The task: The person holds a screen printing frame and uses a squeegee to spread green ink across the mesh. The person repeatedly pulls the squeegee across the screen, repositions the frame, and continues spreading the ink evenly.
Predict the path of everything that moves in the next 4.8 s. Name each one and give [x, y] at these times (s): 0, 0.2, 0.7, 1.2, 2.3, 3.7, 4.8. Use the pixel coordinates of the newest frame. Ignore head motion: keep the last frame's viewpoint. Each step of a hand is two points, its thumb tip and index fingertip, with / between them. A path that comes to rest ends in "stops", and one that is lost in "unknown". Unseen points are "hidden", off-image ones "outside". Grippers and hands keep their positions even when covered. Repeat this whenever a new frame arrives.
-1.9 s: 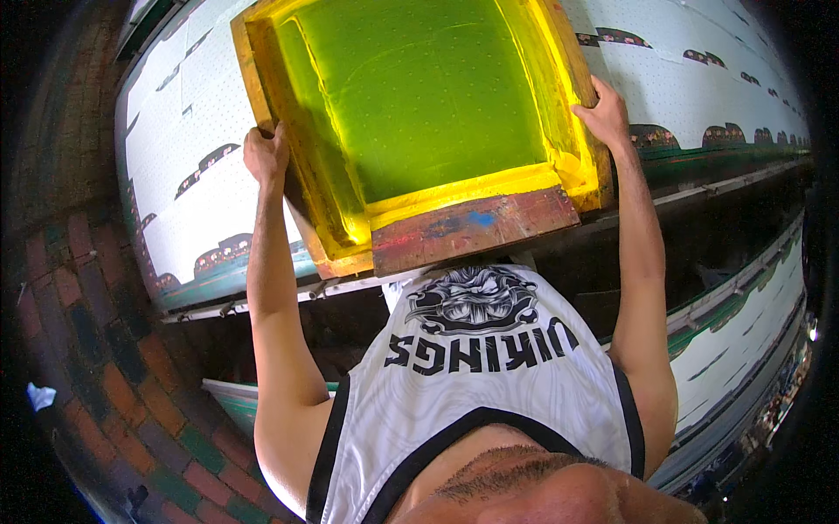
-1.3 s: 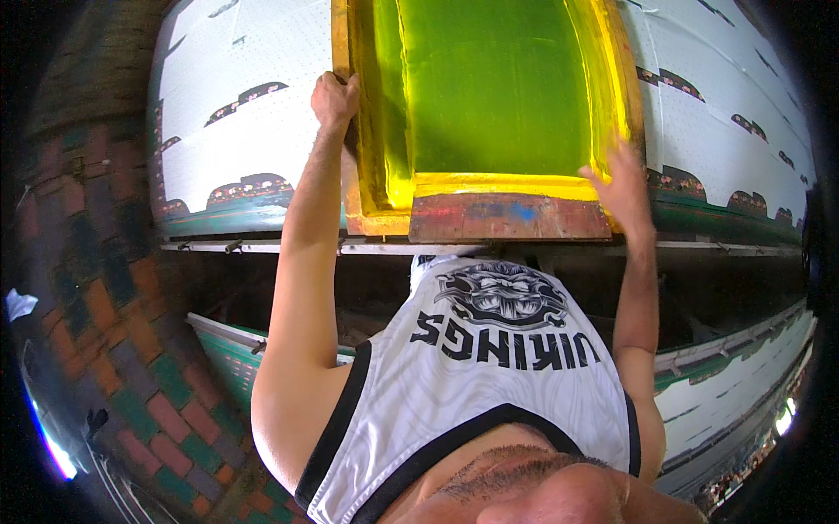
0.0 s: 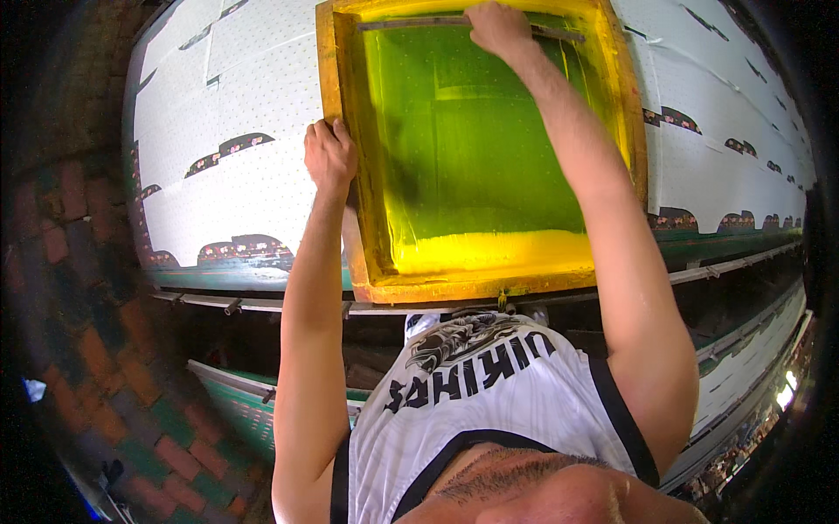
wooden screen printing frame with green mesh: [480, 138] [482, 138] [484, 144] [484, 128] [503, 129] [679, 153] [654, 151]
paint-stained wooden squeegee: [472, 26] [490, 14] [483, 50] [506, 249] [504, 277] [504, 277] [661, 253]
left hand: [338, 122]/[330, 131] [339, 126]/[330, 134] [340, 121]/[331, 130] [349, 113]/[336, 120] [330, 127]/[311, 140] [583, 89]/[555, 92] [592, 112]/[563, 111]
right hand: [478, 28]/[476, 24] [485, 7]/[484, 3] [491, 50]/[490, 49] [518, 257]/[507, 240] [605, 200]/[624, 183] [729, 203]/[735, 190] [694, 275]/[696, 257]

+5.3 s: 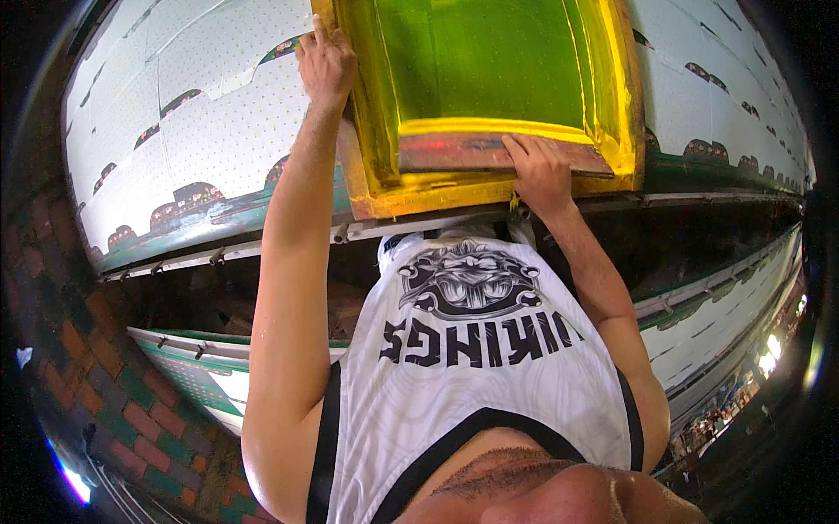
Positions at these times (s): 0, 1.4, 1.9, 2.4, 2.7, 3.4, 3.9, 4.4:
wooden screen printing frame with green mesh: [482, 50] [480, 66] [485, 57] [479, 54] [465, 65] [495, 53] [511, 51] [546, 24]
paint-stained wooden squeegee: [503, 153] [505, 36] [525, 150] [542, 187] [595, 182] stops
left hand: [342, 33]/[320, 27] [337, 34]/[320, 22] [341, 34]/[322, 21] [327, 40]/[310, 29] [320, 42]/[298, 35] [321, 49]/[298, 61] [306, 46]/[289, 64] [318, 13]/[296, 31]
right hand: [525, 159]/[509, 134] [522, 40]/[513, 38] [532, 151]/[521, 140] [537, 205]/[523, 177] [613, 111]/[625, 98] [603, 113]/[615, 100] [634, 108]/[645, 103] [667, 102]/[675, 94]

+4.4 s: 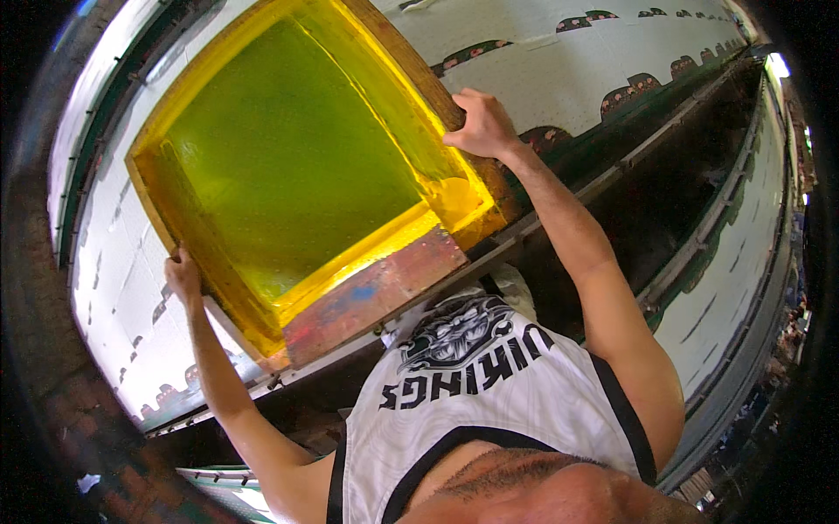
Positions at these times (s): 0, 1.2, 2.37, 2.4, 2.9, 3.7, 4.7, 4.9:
wooden screen printing frame with green mesh: [302, 164] [294, 169] [354, 160] [354, 159] [359, 159] [345, 163] [353, 171] [346, 167]
paint-stained wooden squeegee: [375, 296] [375, 296] [375, 296] [375, 296] [399, 273] [300, 81] [347, 164] [387, 247]
left hand: [182, 242]/[180, 255] [179, 259]/[175, 274] [237, 218]/[228, 232] [238, 217]/[229, 232] [248, 212]/[235, 225] [241, 211]/[232, 217] [245, 205]/[235, 213] [248, 205]/[236, 214]
right hand: [451, 134]/[461, 113] [383, 19]/[378, 5] [494, 128]/[494, 92] [488, 150]/[482, 113] [444, 269]/[421, 261] [309, 72]/[304, 70] [370, 149]/[361, 147] [415, 232]/[403, 226]

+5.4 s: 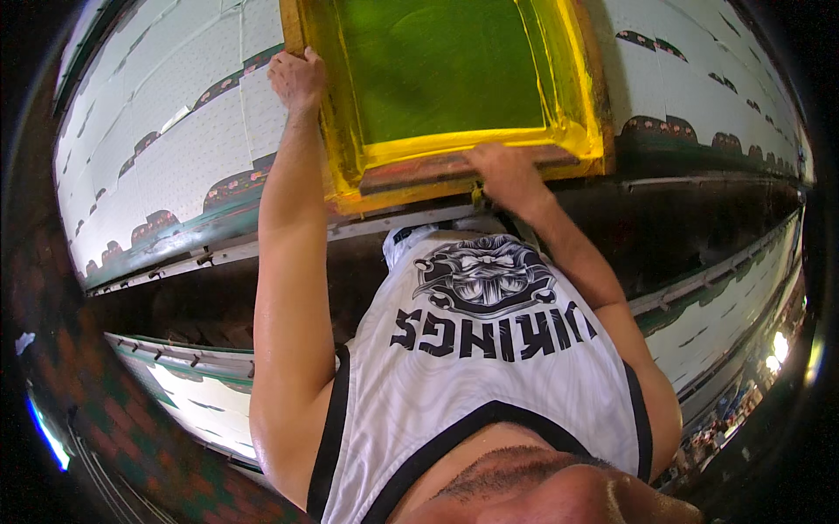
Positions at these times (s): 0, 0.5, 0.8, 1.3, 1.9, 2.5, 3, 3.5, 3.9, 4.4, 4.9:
wooden screen printing frame with green mesh: [446, 55] [453, 59] [448, 49] [464, 50] [475, 67] [478, 79] [480, 88] [480, 81] [478, 81] [478, 81] [480, 88]
paint-stained wooden squeegee: [469, 166] [478, 177] [478, 177] [478, 177] [478, 177] [478, 177] [512, 165] [487, 158] [471, 37] [476, 42] [481, 46]
left hand: [309, 50]/[284, 57] [299, 53]/[282, 62] [305, 54]/[287, 61] [287, 59]/[270, 76] [340, 61]/[321, 69] [357, 71]/[340, 81] [372, 71]/[351, 78] [375, 63]/[360, 66] [375, 62]/[361, 51] stops
right hand: [491, 174]/[471, 154] [590, 110]/[602, 96] [583, 103]/[600, 90] [598, 98]/[609, 89] [593, 116]/[608, 104] [587, 122]/[601, 110] [523, 185]/[514, 162] [509, 166]/[499, 150] [481, 40]/[477, 33] outside [491, 46]/[488, 43]

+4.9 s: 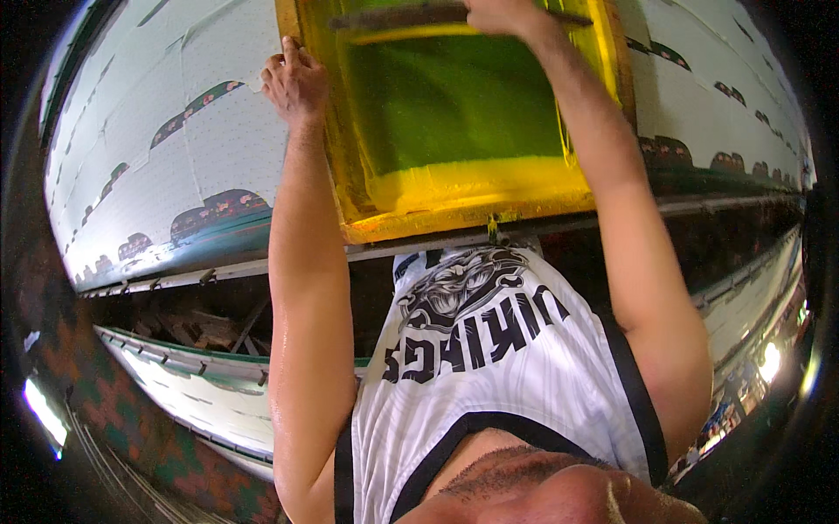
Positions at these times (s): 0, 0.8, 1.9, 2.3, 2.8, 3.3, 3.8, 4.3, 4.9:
wooden screen printing frame with green mesh: [461, 76] [460, 70] [441, 70] [440, 66] [470, 62] [465, 75] [474, 77] [455, 77] [453, 83]
paint-stained wooden squeegee: [459, 17] [484, 198] [484, 216] stops
left hand: [307, 50]/[291, 36] [308, 52]/[289, 40] [284, 71]/[269, 57] [284, 70]/[268, 56] [292, 72]/[279, 54] [308, 64]/[286, 52] [289, 70]/[272, 56] [291, 66]/[272, 48] [308, 81]/[285, 64]
right hand: [477, 16]/[473, 12] [492, 211]/[482, 185] outside [642, 8]/[637, 0] [600, 41]/[603, 29] [594, 106]/[607, 92] [606, 98]/[617, 89] [601, 100]/[611, 85] [603, 105]/[621, 89]

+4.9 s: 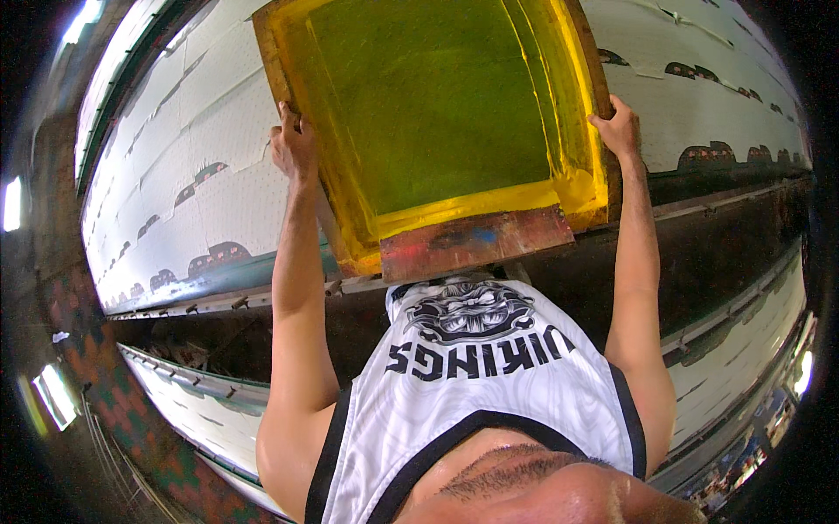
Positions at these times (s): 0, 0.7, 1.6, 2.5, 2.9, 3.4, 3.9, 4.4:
paint-stained wooden squeegee: [476, 242] [469, 226] [424, 8] [485, 6] [483, 141] [482, 194] [477, 237] [475, 241]
left hand: [306, 119]/[284, 103] [323, 118]/[308, 103] [313, 120]/[306, 108] [312, 119]/[305, 108] [313, 115]/[306, 104] [324, 111]/[306, 97] [308, 123]/[296, 112] [303, 126]/[289, 115]
right hand: [593, 115]/[610, 96] [492, 231]/[479, 216] [421, 5]/[423, 2] outside [501, 144]/[488, 132] [500, 199]/[485, 187] [504, 246]/[491, 222] [577, 154]/[594, 134]

